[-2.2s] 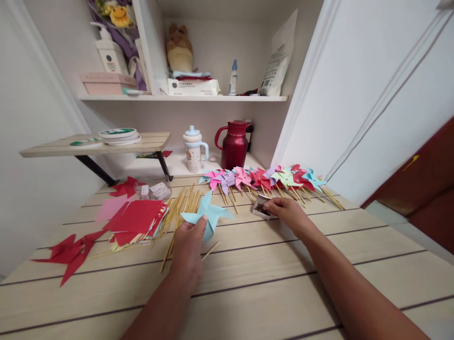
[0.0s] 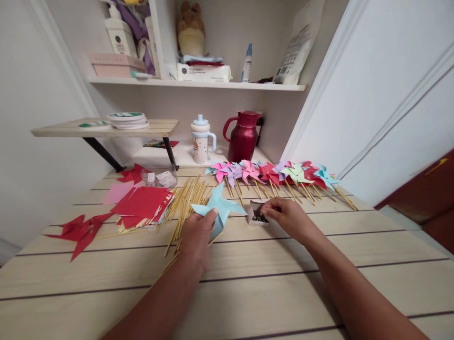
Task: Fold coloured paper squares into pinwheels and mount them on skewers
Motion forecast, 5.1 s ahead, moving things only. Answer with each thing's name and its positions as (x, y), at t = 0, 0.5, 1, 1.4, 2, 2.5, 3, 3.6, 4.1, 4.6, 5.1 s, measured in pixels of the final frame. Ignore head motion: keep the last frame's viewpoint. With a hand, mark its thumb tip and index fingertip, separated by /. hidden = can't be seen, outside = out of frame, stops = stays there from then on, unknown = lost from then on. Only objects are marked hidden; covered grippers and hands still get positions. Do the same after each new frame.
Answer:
metal thumbtack: hidden hidden (255, 255) (255, 255) (255, 255) (255, 255) (255, 255) (255, 255) (250, 254) (244, 253) (245, 252)
right hand: (264, 209)/(264, 215) (242, 240)/(242, 249) (248, 240)/(244, 245) (254, 243)/(253, 246) (253, 247)/(253, 250) (242, 245)/(250, 238) (242, 238)/(251, 240) (249, 244)/(248, 241) (249, 243)/(249, 249) (246, 254)/(249, 248) (244, 250)/(249, 248)

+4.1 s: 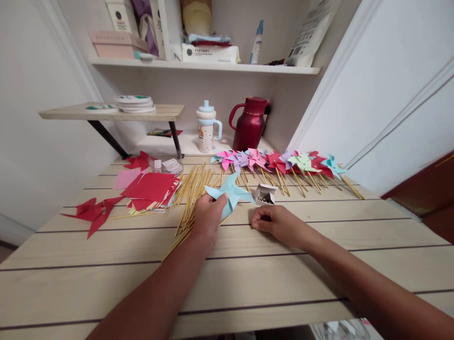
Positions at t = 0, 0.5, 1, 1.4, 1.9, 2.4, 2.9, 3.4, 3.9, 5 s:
metal thumbtack: (257, 235) (251, 234) (252, 234) (252, 233) (251, 234) (250, 236) (249, 237) (249, 240) (260, 223) (241, 200)
right hand: (255, 226)/(255, 231) (253, 236)/(256, 230) (251, 231)/(255, 231) (254, 230)/(255, 234) (254, 236)/(251, 234) (256, 236)/(254, 236) (256, 238)/(254, 238) (254, 239)/(253, 242) (259, 219)/(263, 225) (244, 200)/(245, 204)

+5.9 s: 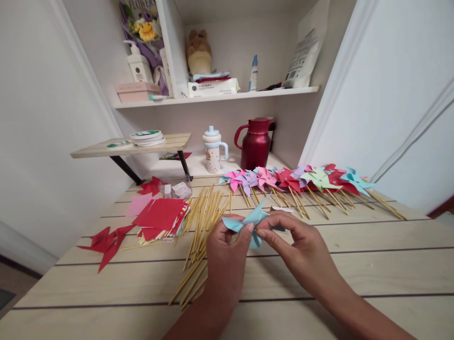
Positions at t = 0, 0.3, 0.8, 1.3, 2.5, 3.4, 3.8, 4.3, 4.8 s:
light blue paper pinwheel (unmounted): (250, 222) (250, 221) (248, 221) (228, 217) (267, 239) (270, 235) (268, 237) (251, 224) (251, 226)
metal thumbtack: (256, 229) (256, 229) (261, 228) (258, 253) (256, 267) stops
left hand: (252, 225)/(245, 222) (252, 223)/(246, 221) (247, 219)/(242, 215) (226, 214)/(225, 216) (265, 233)/(258, 230) (269, 234)/(266, 230) (268, 234)/(265, 231) (247, 220)/(250, 216) (253, 225)/(253, 220)
right hand: (259, 229)/(262, 233) (259, 228)/(261, 233) (265, 226)/(265, 230) (262, 247)/(264, 255) (269, 234)/(274, 238) (269, 229)/(279, 237) (267, 233)/(277, 239) (288, 226)/(286, 227) (275, 237)/(269, 238)

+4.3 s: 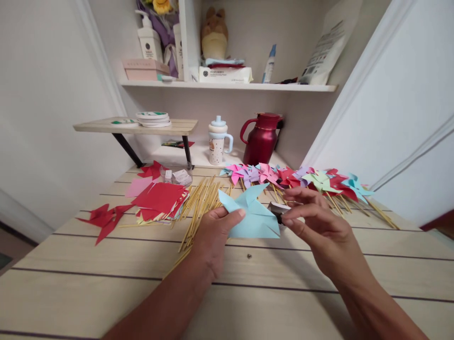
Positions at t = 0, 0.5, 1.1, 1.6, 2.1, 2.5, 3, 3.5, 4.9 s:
light blue paper pinwheel (unmounted): (250, 213) (250, 216) (258, 220) (258, 220) (255, 220) (247, 213) (251, 217) (257, 222) (264, 227)
left hand: (247, 209)/(249, 207) (252, 214)/(252, 211) (261, 220)/(260, 220) (261, 222)/(258, 222) (256, 218)/(254, 218) (247, 210)/(245, 208) (256, 218)/(254, 214) (261, 222)/(258, 225) (257, 226)/(261, 233)
right hand: (287, 220)/(286, 219) (273, 229)/(267, 229) (269, 224)/(269, 226) (271, 225)/(271, 228) (274, 219)/(274, 220) (274, 227)/(271, 221) (269, 229)/(268, 231) (270, 226)/(271, 228) (274, 218)/(277, 227)

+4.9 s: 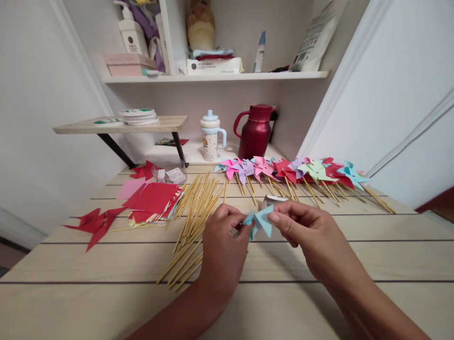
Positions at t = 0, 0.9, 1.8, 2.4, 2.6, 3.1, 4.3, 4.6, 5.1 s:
light blue paper pinwheel (unmounted): (258, 222) (258, 219) (258, 220) (261, 227) (250, 216) (244, 211) (254, 221) (257, 221) (258, 223)
left hand: (251, 221)/(255, 228) (254, 220)/(254, 225) (249, 221)/(255, 225) (258, 222)/(257, 224) (250, 216)/(250, 216) (246, 211)/(246, 209) (252, 217)/(252, 220) (254, 218)/(254, 223) (259, 221)/(255, 229)
right hand: (267, 213)/(271, 221) (267, 209)/(269, 219) (267, 214)/(278, 227) (268, 209)/(273, 221) (277, 203)/(271, 206) (278, 206)/(276, 202) (269, 213)/(268, 214) (264, 217)/(276, 229) (262, 219)/(280, 230)

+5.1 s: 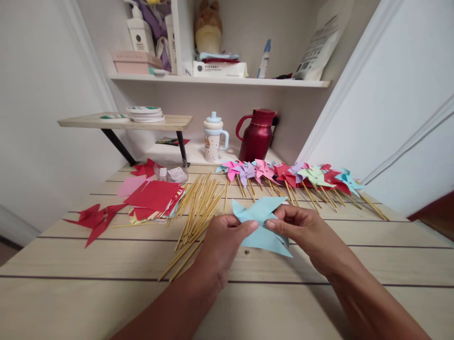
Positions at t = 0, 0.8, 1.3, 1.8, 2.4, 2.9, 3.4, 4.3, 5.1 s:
light blue paper pinwheel (unmounted): (261, 224) (242, 209) (250, 214) (251, 218) (255, 217) (260, 221) (263, 211) (259, 216) (260, 230)
left hand: (262, 222)/(258, 230) (245, 209)/(244, 207) (256, 215)/(255, 221) (257, 219)/(252, 227) (254, 218)/(255, 222) (259, 222)/(258, 228) (259, 212)/(261, 216) (259, 218)/(259, 221) (259, 228)/(262, 229)
right hand: (266, 220)/(282, 231) (268, 223)/(262, 219) (264, 224)/(266, 228) (262, 222)/(267, 228) (276, 204)/(275, 194) (261, 223)/(265, 227) (264, 214)/(274, 223) (259, 219)/(269, 226) (271, 214)/(265, 203)

